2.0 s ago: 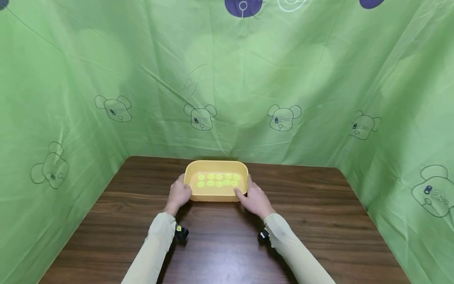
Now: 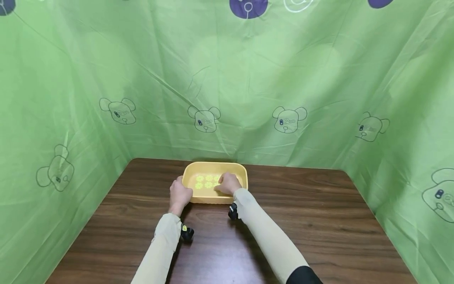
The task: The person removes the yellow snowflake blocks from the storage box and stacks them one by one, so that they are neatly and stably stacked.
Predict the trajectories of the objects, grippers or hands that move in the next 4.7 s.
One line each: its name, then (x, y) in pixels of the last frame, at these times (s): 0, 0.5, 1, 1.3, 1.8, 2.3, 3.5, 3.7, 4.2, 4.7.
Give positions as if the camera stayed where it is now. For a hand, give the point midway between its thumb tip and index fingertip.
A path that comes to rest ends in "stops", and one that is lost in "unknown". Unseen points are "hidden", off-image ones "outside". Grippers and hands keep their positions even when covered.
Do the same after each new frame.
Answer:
yellow snowflake block: (217, 186) (217, 185) (216, 185) (218, 183) (253, 163) (279, 186) (275, 189) stops
right hand: (215, 188) (216, 189) (216, 189) (220, 184) (252, 163) (278, 185) (275, 190) stops

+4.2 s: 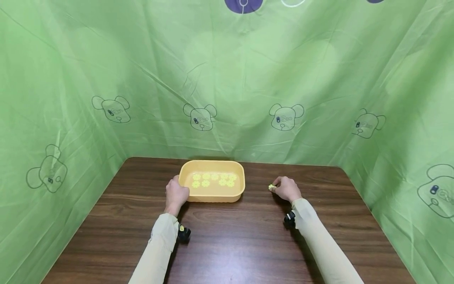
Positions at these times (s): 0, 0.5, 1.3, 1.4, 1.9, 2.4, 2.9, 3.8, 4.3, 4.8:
yellow snowflake block: (205, 184) (205, 184) (205, 184) (205, 184) (205, 184) (205, 184) (204, 183) (204, 183) (206, 183) (242, 165)
right hand: (272, 189) (272, 189) (267, 176) (261, 170) (222, 159) (204, 178) (206, 186) (205, 185) (205, 184) (242, 163)

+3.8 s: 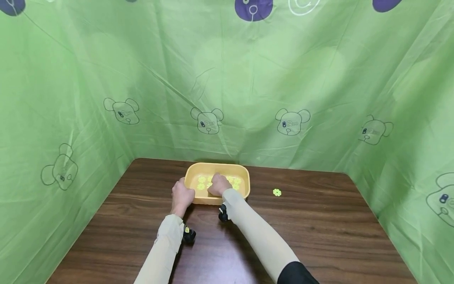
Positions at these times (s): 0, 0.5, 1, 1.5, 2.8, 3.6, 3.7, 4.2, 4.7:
yellow snowflake block: (209, 186) (211, 186) (248, 169) (279, 184) (277, 191) stops
right hand: (210, 189) (210, 188) (247, 167) (278, 182) (277, 190) stops

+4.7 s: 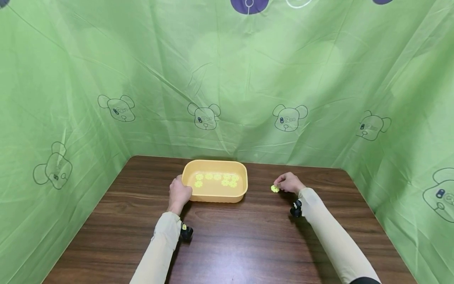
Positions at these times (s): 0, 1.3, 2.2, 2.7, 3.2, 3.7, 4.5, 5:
yellow snowflake block: (225, 182) (225, 182) (224, 183) (224, 183) (223, 182) (223, 181) (243, 158) (275, 161)
right hand: (275, 187) (223, 173) (224, 185) (225, 185) (225, 183) (224, 182) (243, 158) (275, 161)

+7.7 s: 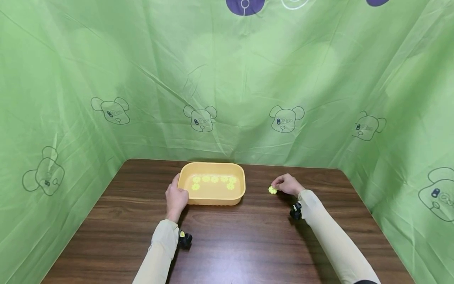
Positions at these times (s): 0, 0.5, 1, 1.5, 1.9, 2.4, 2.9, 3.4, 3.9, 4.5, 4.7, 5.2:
yellow snowflake block: (214, 179) (214, 179) (214, 179) (214, 179) (214, 179) (214, 179) (214, 179) (214, 178) (214, 180) (214, 181) (214, 182) (242, 167)
right hand: (272, 188) (273, 188) (272, 186) (243, 165) (221, 166) (215, 180) (213, 182) (217, 182) (214, 183) (214, 183) (215, 182) (242, 167)

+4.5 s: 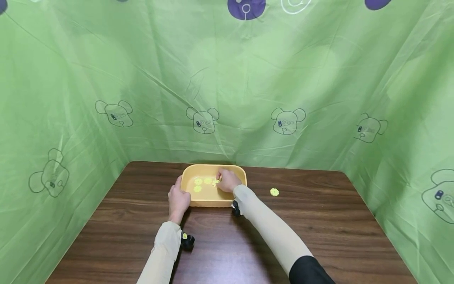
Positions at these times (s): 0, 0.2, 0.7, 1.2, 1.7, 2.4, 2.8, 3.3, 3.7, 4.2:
yellow snowflake block: (216, 182) (215, 183) (243, 168) (275, 177) (275, 187) stops
right hand: (216, 184) (217, 183) (244, 168) (276, 177) (277, 186) (276, 189) stops

